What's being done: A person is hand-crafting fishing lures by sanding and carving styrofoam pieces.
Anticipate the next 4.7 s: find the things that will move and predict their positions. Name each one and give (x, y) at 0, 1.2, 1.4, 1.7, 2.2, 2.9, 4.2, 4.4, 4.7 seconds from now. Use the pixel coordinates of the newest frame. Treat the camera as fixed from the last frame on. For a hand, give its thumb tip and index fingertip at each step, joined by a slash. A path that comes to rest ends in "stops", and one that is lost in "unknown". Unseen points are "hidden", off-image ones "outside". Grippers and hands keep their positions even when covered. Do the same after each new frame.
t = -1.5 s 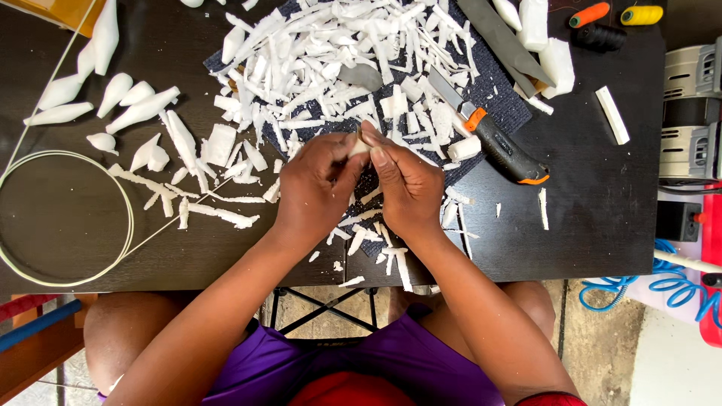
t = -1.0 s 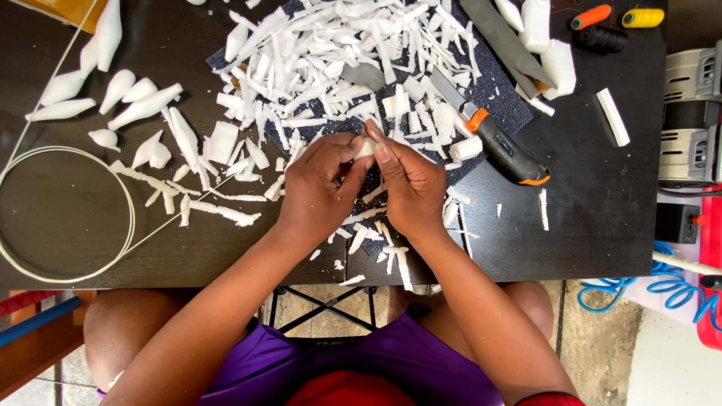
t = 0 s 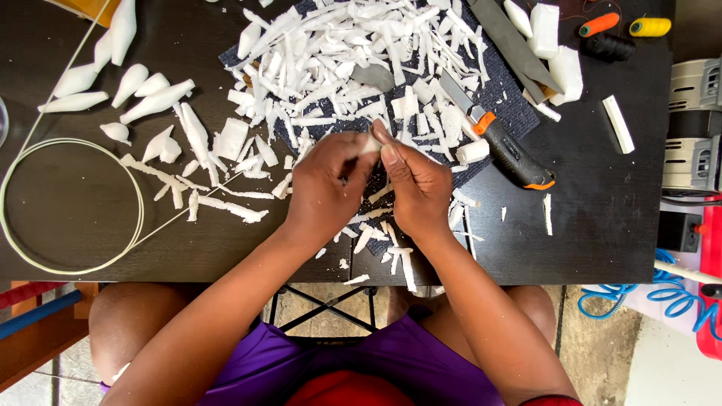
small gray sandpaper piece: (377, 134) (379, 135) (374, 135) (376, 135) (378, 136) (380, 137) (375, 135) (390, 138) (395, 134)
left hand: (370, 152)/(369, 148) (373, 153)/(365, 148) (364, 147)/(360, 144) (372, 157)/(366, 152) (372, 151)/(364, 150) (375, 161)/(372, 160) (368, 149)/(361, 147) (368, 152)/(364, 139) (365, 143)/(370, 120)
right hand: (390, 150)/(375, 134) (393, 147)/(382, 131) (388, 147)/(375, 132) (390, 147)/(377, 131) (392, 147)/(379, 132) (394, 148)/(381, 132) (390, 149)/(377, 135) (409, 149)/(388, 133) (417, 142)/(399, 123)

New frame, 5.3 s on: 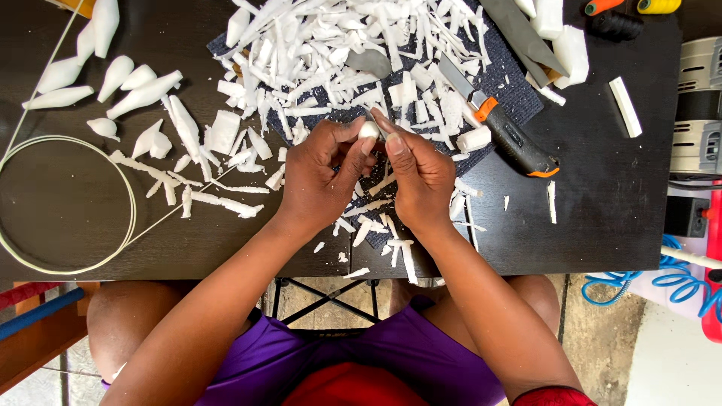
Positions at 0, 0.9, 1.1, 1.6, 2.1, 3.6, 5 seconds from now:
left hand: (365, 142)/(361, 125) (356, 140)/(357, 131) (364, 145)/(360, 139) (370, 147)/(366, 142) (353, 141)/(353, 136) (366, 145)/(365, 141) (356, 138)/(347, 144)

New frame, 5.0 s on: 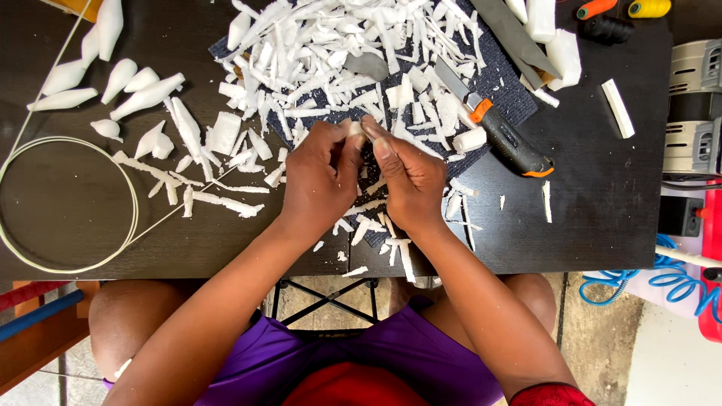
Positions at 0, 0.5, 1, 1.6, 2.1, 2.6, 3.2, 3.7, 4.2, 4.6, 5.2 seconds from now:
small white teardrop styrofoam piece: (354, 129) (360, 134) (357, 130) (364, 126) (368, 133) (370, 132) (366, 123) (385, 141) (536, 333) hidden hidden
small gray sandpaper piece: (365, 129) (368, 131) (385, 129) (388, 125) (378, 118) (379, 115) (378, 116) (382, 134) (370, 125) (379, 124) (365, 127)
left hand: (353, 137)/(345, 142) (358, 141)/(352, 141) (348, 135)/(351, 123) (366, 141)/(355, 115) (367, 146)/(359, 117) (368, 145)/(360, 117) (353, 132)/(361, 110) (384, 165)/(377, 122) (506, 343)/(558, 329) unknown
right hand: (383, 142)/(365, 129) (382, 143)/(367, 129) (406, 131)/(386, 117) (406, 129)/(388, 111) (393, 131)/(377, 111) (397, 125)/(382, 105) (395, 128)/(383, 105) (386, 130)/(373, 111) (377, 133)/(370, 114) (380, 132)/(365, 128) (375, 135)/(370, 111)

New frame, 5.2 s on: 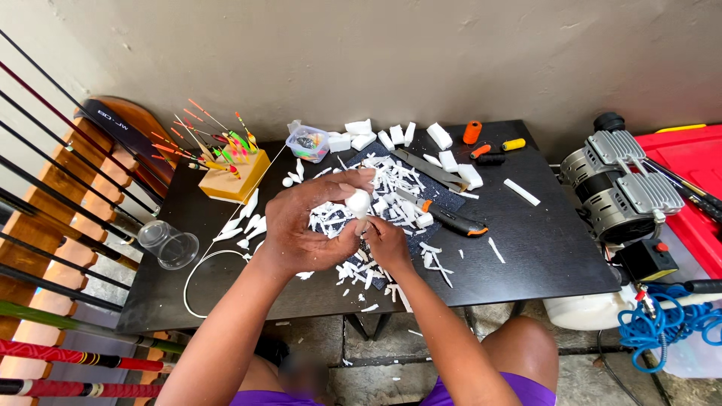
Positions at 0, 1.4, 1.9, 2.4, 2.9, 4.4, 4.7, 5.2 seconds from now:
small white teardrop styrofoam piece: (359, 203) (344, 196) (352, 206) (357, 213) (362, 219) (356, 211) (359, 212) (362, 218)
left hand: (368, 220)/(351, 191) (350, 212)/(344, 184) (353, 218)/(348, 199) (358, 222)/(353, 207) (360, 225)/(358, 214) (356, 215)/(353, 213) (359, 217)/(358, 215) (362, 223)/(360, 221)

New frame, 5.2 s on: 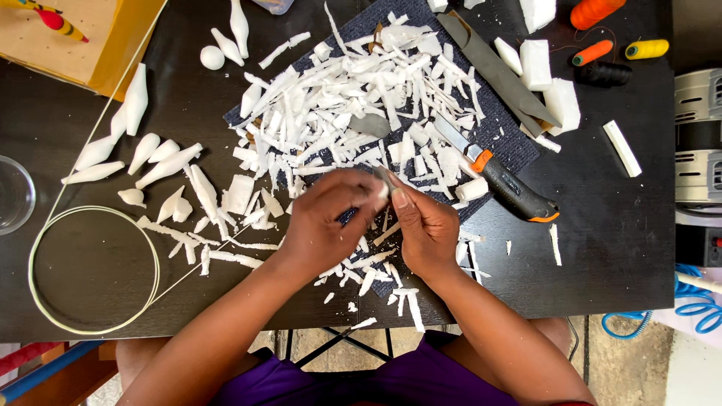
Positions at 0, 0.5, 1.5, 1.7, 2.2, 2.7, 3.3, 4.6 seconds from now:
small white teardrop styrofoam piece: (381, 192) (382, 193) (381, 189) (378, 184) (372, 171) (369, 168) (376, 180) (372, 175)
left hand: (378, 201)/(378, 202) (378, 202)/(380, 200) (378, 194)/(377, 197) (378, 192)/(375, 193) (363, 177)/(370, 163) (366, 178)/(365, 155) (374, 188)/(372, 177) (372, 186)/(363, 173)

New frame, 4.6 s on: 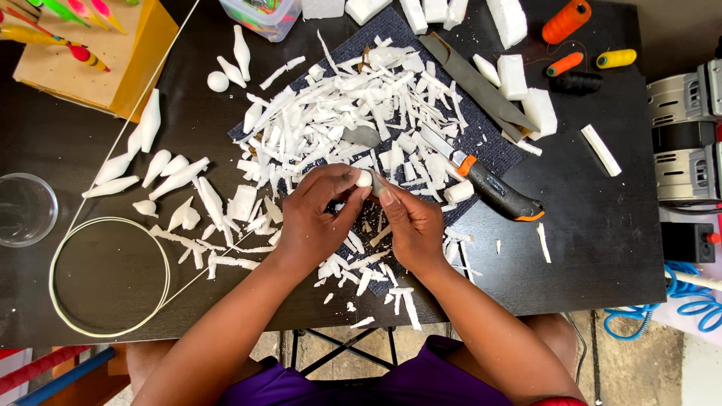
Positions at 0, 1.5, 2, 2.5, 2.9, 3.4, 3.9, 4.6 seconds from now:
left hand: (364, 189)/(355, 176) (361, 182)/(350, 159) (365, 186)/(360, 167) (360, 179)/(356, 169) (371, 192)/(365, 186) (366, 191)/(367, 187) (363, 188)/(362, 183) (369, 189)/(369, 175)

